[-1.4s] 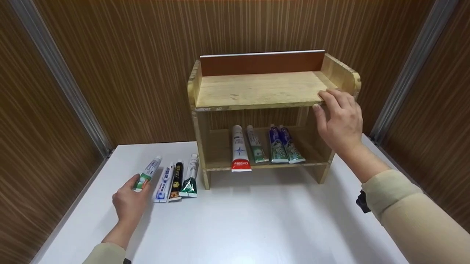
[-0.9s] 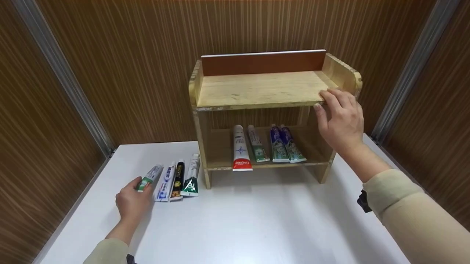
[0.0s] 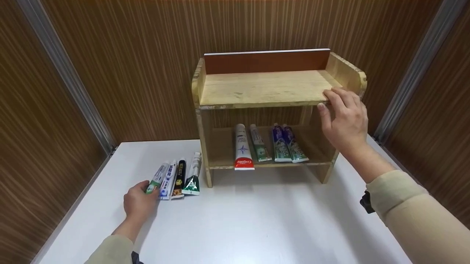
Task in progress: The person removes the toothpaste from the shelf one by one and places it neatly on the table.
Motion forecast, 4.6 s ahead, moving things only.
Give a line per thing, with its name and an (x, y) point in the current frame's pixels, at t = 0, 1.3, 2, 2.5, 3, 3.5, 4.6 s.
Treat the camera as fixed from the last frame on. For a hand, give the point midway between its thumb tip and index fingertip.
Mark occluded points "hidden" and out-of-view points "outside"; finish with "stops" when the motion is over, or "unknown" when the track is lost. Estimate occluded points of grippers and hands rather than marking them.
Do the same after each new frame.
left hand: (157, 184) (159, 184) (167, 180) (188, 180) (218, 173) (241, 157) (251, 150)

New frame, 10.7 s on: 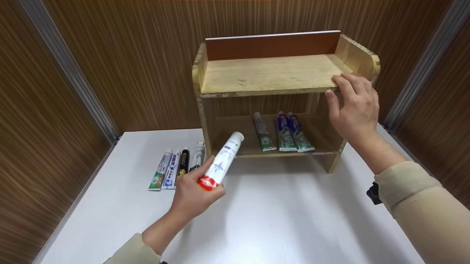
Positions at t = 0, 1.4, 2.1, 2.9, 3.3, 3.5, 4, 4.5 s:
white and red Colgate toothpaste tube: (222, 162) (165, 173) (144, 155) (139, 158) (144, 162) (145, 163) (149, 165) (148, 167)
left hand: (224, 168) (166, 180) (148, 161) (142, 162) (146, 165) (148, 166) (151, 169) (150, 171)

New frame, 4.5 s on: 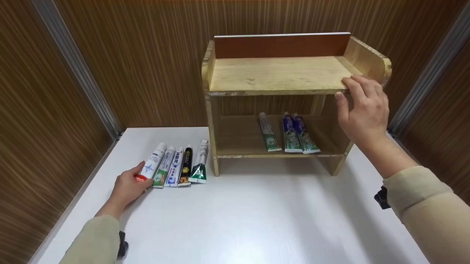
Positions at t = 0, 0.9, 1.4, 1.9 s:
left hand: (153, 168) (156, 170) (156, 169) (165, 163)

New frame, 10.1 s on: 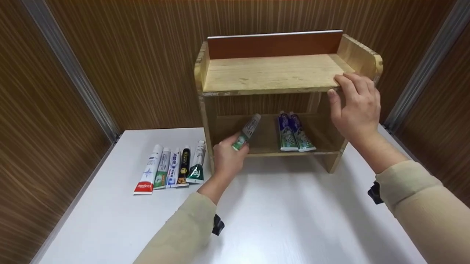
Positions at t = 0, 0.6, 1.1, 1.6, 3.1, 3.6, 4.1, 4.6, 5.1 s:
small green and white toothpaste tube: (247, 133) (244, 137) (239, 145) (231, 150) (193, 163) (171, 165) (145, 154) (131, 152) (132, 156)
left hand: (250, 137) (244, 142) (238, 149) (229, 155) (188, 169) (167, 170) (143, 159) (132, 156) (133, 160)

